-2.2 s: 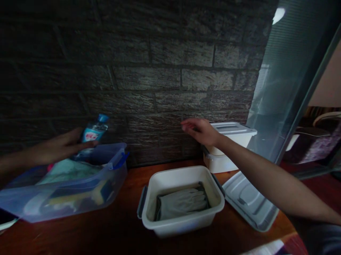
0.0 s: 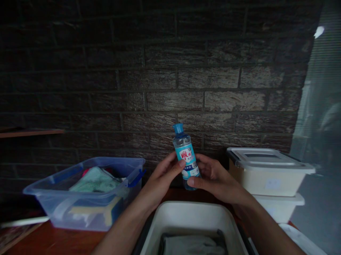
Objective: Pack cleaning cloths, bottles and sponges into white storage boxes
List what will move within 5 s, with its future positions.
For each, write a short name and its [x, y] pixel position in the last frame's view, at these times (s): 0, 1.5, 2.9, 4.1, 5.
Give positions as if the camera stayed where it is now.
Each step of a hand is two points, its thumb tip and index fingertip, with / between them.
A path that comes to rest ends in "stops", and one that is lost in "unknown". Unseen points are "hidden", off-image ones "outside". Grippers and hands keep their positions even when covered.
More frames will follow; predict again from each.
left hand: [186, 161]/[189, 152] [196, 178]/[199, 151] [193, 179]/[195, 149] [184, 164]/[189, 149] [183, 161]/[189, 151]
right hand: [189, 186]/[184, 159] [199, 179]/[187, 156] [197, 182]/[190, 152] [195, 184]/[187, 157] [189, 182]/[184, 159]

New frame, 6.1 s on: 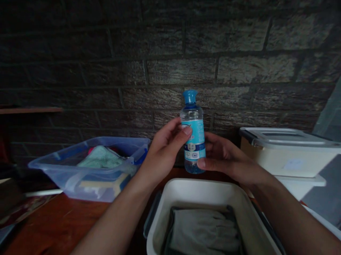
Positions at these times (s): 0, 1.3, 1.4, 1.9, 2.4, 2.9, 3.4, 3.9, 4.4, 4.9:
clear detergent bottle with blue cap and label: [193, 135] [190, 134] [191, 135] [189, 140] [190, 140] [190, 140] [193, 135] [193, 136] [193, 137] [196, 138]
left hand: [193, 127]/[196, 121] [197, 134]/[198, 125] [196, 133]/[198, 124] [190, 128]/[195, 124] [183, 123]/[188, 115] [194, 134]/[196, 119] [204, 142]/[198, 119] [195, 132]/[199, 121] [195, 134]/[199, 125] [204, 142]/[203, 125]
right hand: [198, 165]/[189, 139] [198, 160]/[190, 141] [198, 163]/[188, 140] [194, 170]/[187, 162] [194, 168]/[188, 159] [195, 169]/[186, 157] [197, 165]/[188, 147] [200, 169]/[189, 154] stops

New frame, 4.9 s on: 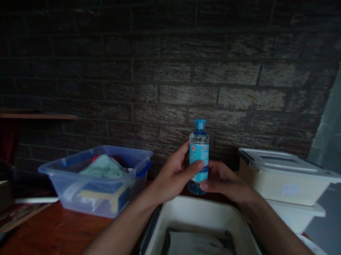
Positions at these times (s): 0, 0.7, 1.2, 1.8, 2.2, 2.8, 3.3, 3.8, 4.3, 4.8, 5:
clear detergent bottle with blue cap and label: [199, 158] [199, 157] [200, 155] [199, 153] [200, 152] [200, 153] [196, 157] [197, 157] [193, 163] [195, 157] [197, 158]
left hand: [206, 163]/[205, 147] [202, 157]/[204, 140] [205, 162]/[206, 140] [199, 155]/[205, 141] [203, 163]/[205, 141] [206, 162]/[206, 144] [203, 154]/[203, 148] [198, 152]/[200, 142] [200, 153]/[194, 139] [203, 157]/[198, 143] [208, 161]/[202, 147]
right hand: [202, 189]/[192, 173] [200, 186]/[193, 178] [201, 182]/[195, 176] [202, 180]/[195, 173] [203, 179]/[195, 170] [206, 178]/[197, 175] [200, 185]/[193, 169] [203, 190]/[195, 178] [196, 202]/[190, 174] [202, 195]/[193, 173] [201, 192]/[192, 171]

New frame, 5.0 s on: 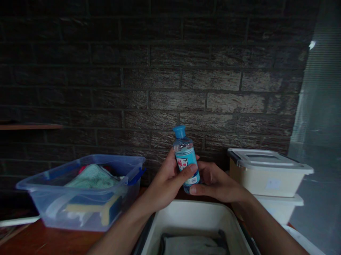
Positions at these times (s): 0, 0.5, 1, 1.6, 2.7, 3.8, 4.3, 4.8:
clear detergent bottle with blue cap and label: [186, 161] [193, 175] [200, 188] [201, 189] [201, 187] [188, 170] [176, 159] [180, 172]
left hand: [196, 163]/[191, 150] [206, 190]/[204, 169] [207, 200]/[217, 182] [208, 200]/[216, 183] [205, 200]/[215, 181] [196, 166]/[191, 148] [172, 146]/[182, 150] [185, 156]/[192, 162]
right hand: [191, 193]/[182, 175] [194, 197]/[188, 180] [196, 193]/[190, 178] [197, 194]/[191, 180] [199, 194]/[192, 180] [194, 201]/[184, 185] [202, 167]/[186, 178] [210, 153]/[202, 148]

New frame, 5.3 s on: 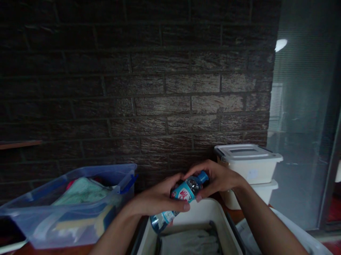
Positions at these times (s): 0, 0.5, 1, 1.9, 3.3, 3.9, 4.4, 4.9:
clear detergent bottle with blue cap and label: [180, 200] [183, 194] [189, 223] [193, 227] [194, 230] [190, 230] [188, 237] [188, 237]
left hand: [188, 209]/[192, 186] [176, 209]/[180, 192] [177, 237]/[184, 222] [182, 223]/[187, 225] [179, 231]/[181, 236] [174, 234]/[177, 226] [179, 212]/[179, 209] [136, 180]/[138, 182]
right hand: [202, 205]/[185, 181] [200, 204]/[194, 187] [205, 235]/[201, 218] [203, 230]/[203, 227] [200, 228]/[201, 225] [201, 227]/[203, 218] [185, 206]/[190, 201] [172, 186]/[175, 186]

